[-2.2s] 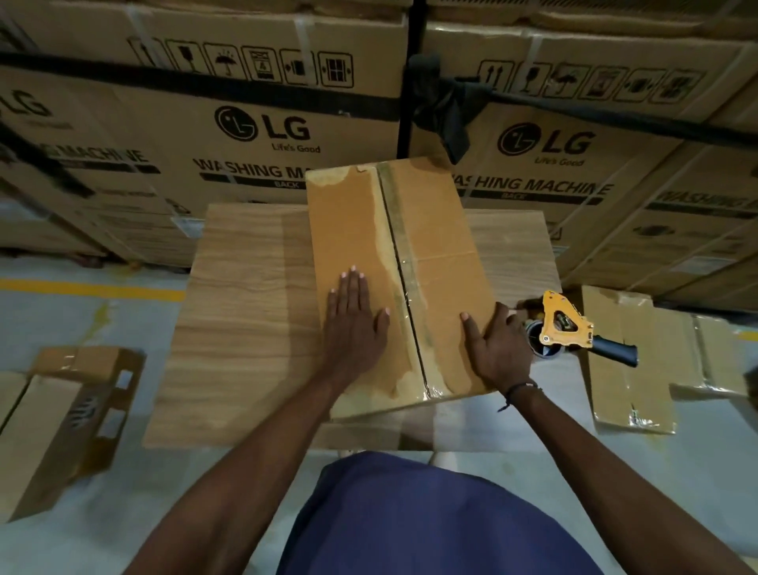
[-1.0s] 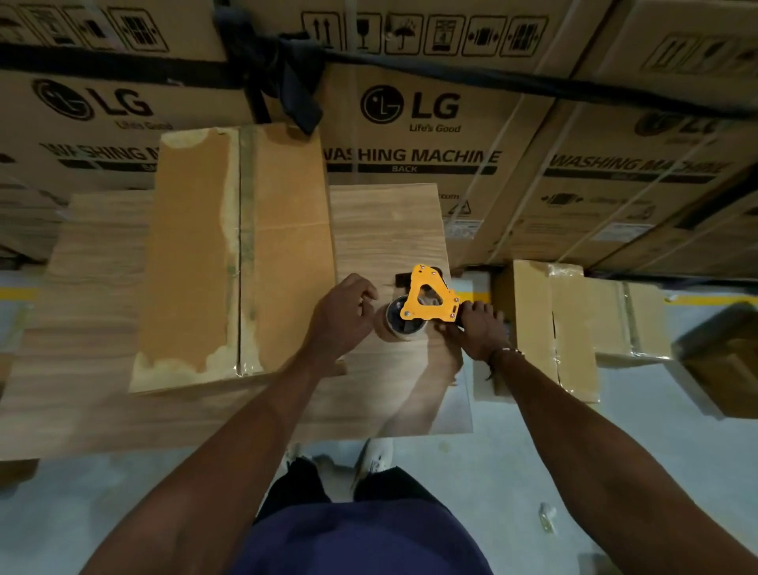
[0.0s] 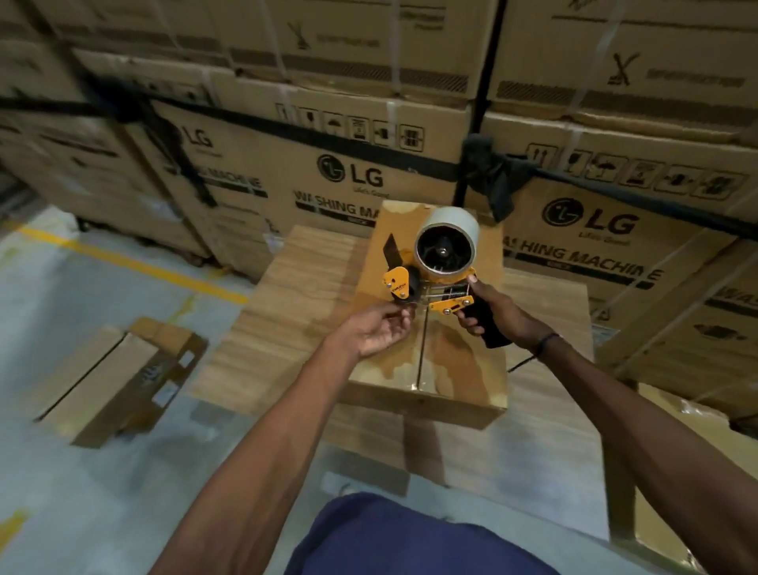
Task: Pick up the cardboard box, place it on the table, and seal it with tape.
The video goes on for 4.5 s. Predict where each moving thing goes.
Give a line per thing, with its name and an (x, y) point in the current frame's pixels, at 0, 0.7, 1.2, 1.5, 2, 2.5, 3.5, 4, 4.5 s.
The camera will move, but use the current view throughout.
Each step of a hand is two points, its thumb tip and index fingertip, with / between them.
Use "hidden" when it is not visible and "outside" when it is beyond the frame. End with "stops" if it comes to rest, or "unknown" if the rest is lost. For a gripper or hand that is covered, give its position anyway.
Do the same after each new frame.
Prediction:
brown cardboard box with torn patches: (429, 326) (429, 326) (429, 326) (429, 326) (429, 326) (429, 326) (428, 303) stops
yellow tape dispenser with black handle: (441, 270) (439, 353) (418, 370) (416, 369) (412, 373) (406, 377) (516, 388) (545, 392) (527, 388)
left hand: (401, 313)/(409, 313) (335, 359)/(334, 362) (320, 370)/(321, 377) (327, 375)/(324, 377) (337, 367)/(338, 369) (365, 390)/(337, 361) (453, 393)/(435, 357) stops
right hand: (466, 277)/(453, 304) (464, 349)/(483, 384) (438, 365)/(472, 400) (435, 363)/(469, 398) (430, 371)/(460, 400) (433, 372)/(460, 400) (554, 398)/(577, 423) (590, 396)/(611, 419) (572, 389)/(605, 418)

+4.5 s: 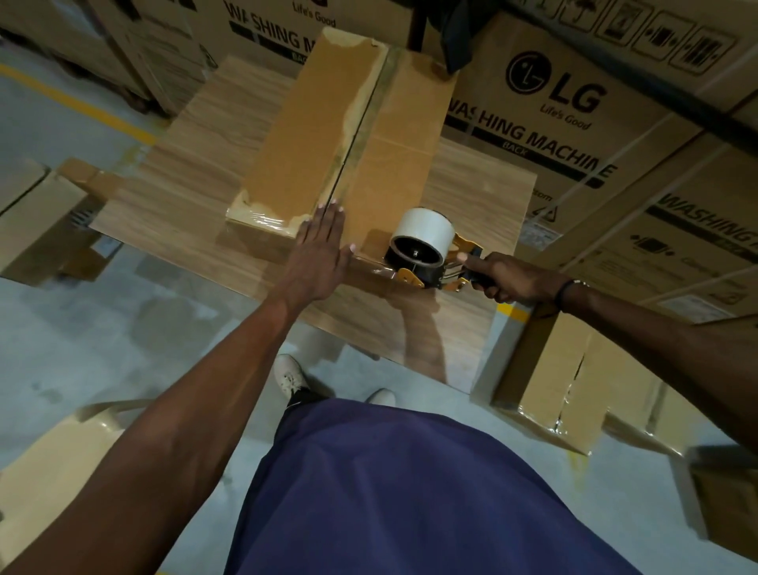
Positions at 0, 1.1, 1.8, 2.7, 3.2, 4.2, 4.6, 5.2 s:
brown cardboard box with torn patches: (343, 148) (348, 149) (345, 154) (344, 146) (340, 151) (265, 172) (270, 165) (259, 159)
yellow tape dispenser with black handle: (426, 255) (445, 253) stops
left hand: (351, 244)/(338, 212) (351, 244)/(340, 211) (345, 251)/(341, 214) (277, 241)/(301, 208) (271, 199)/(264, 160) (193, 194)/(184, 152) (198, 189)/(173, 162) (168, 155)/(154, 128)
right hand: (459, 252)/(484, 285) (442, 244)/(453, 229) (397, 237)/(414, 236) (367, 217)/(388, 210) (368, 212)/(408, 216) (312, 150)/(333, 129) (308, 152)/(346, 136) (293, 197)/(336, 187)

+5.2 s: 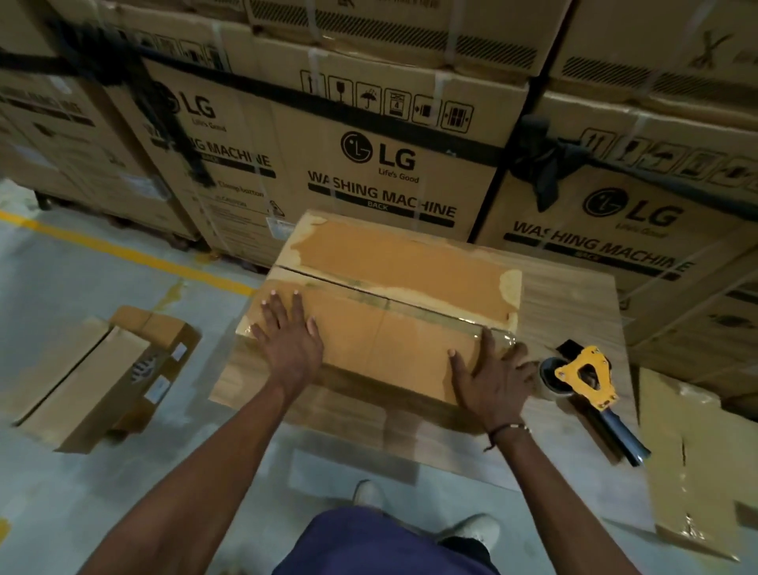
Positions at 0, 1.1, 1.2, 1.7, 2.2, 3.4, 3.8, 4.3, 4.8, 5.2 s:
brown cardboard box with torn patches: (388, 311) (419, 329) (432, 329) (481, 312) stops
yellow tape dispenser with black handle: (587, 379) (587, 379) (587, 379) (587, 379) (593, 380) (591, 301) (500, 335) (511, 386) (521, 399) (517, 397)
left hand: (310, 323)/(292, 299) (381, 348)/(359, 319) (389, 336)/(371, 310) (453, 306)/(434, 270) (517, 330)/(526, 319) (498, 339)/(514, 362) (438, 368)/(444, 371) (376, 373)/(371, 377) (381, 386)/(383, 392) (376, 396)/(366, 378)
right hand: (454, 354)/(488, 335) (499, 346)/(521, 322) (510, 364)/(535, 342) (538, 369)/(571, 358) (620, 423)/(648, 421) (638, 346)/(616, 371) (545, 363)/(529, 409) (553, 402)/(553, 429) (562, 403)/(587, 446) (559, 403)/(580, 433)

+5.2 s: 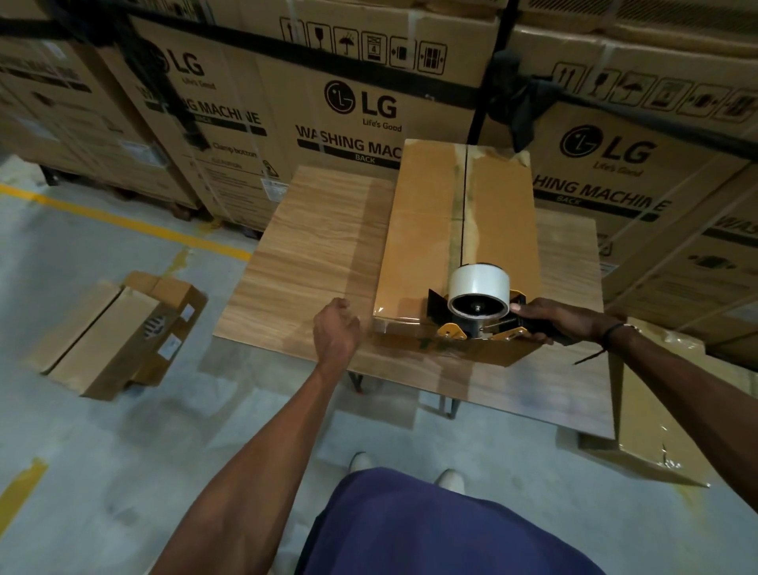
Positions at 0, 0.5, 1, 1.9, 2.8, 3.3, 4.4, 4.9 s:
yellow tape dispenser with black handle: (477, 308) (469, 307) (556, 318) (599, 329) (568, 317) stops
left hand: (356, 319)/(348, 305) (411, 315)/(394, 285) (414, 315)/(395, 287) (416, 316)/(396, 287) (425, 310)/(397, 285) (481, 331)/(479, 299) (391, 282)/(382, 267) (375, 279)/(367, 274)
right hand: (509, 305)/(532, 336) (506, 303)/(530, 332) (600, 322)/(617, 346) (639, 331)/(645, 355) (587, 321)/(587, 309) (481, 332)/(480, 288) (544, 302)/(539, 296) (533, 298)/(555, 295)

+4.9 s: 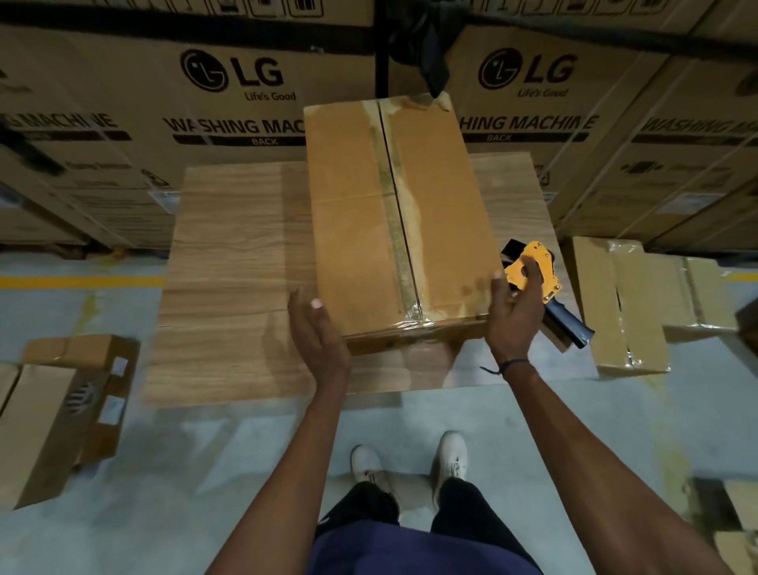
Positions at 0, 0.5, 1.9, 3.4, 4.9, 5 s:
brown cardboard box with torn patches: (400, 219) (395, 220) (401, 209) (607, 345) outside outside
left hand: (314, 299)/(304, 290) (364, 335)/(359, 292) (396, 213)/(369, 185) (535, 232)/(542, 181) outside outside
right hand: (497, 271)/(517, 258) (464, 323)/(463, 278) (435, 260)/(439, 230) (730, 428)/outside outside outside

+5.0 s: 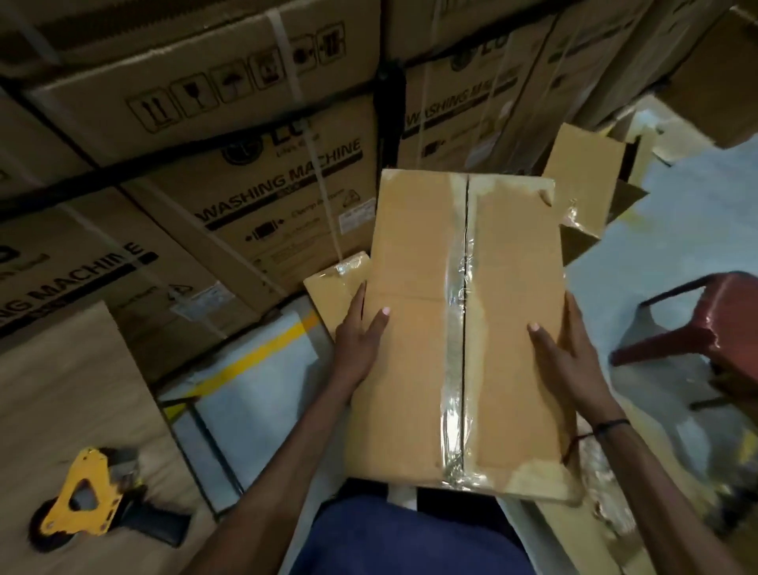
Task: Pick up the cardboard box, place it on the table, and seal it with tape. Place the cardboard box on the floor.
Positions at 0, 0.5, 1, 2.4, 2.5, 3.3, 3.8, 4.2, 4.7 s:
brown cardboard box with torn patches: (462, 330) (389, 293) (371, 306) (364, 332) (364, 332) hidden hidden hidden hidden
left hand: (386, 305)/(366, 281) (343, 311)/(326, 304) (337, 322)/(324, 317) (262, 463)/(254, 453) (204, 552)/(194, 546) outside outside unknown
right hand: (537, 321)/(567, 288) (425, 273)/(430, 247) (397, 291)/(401, 272) (318, 362)/(307, 363) (257, 435)/(245, 438) outside outside outside outside

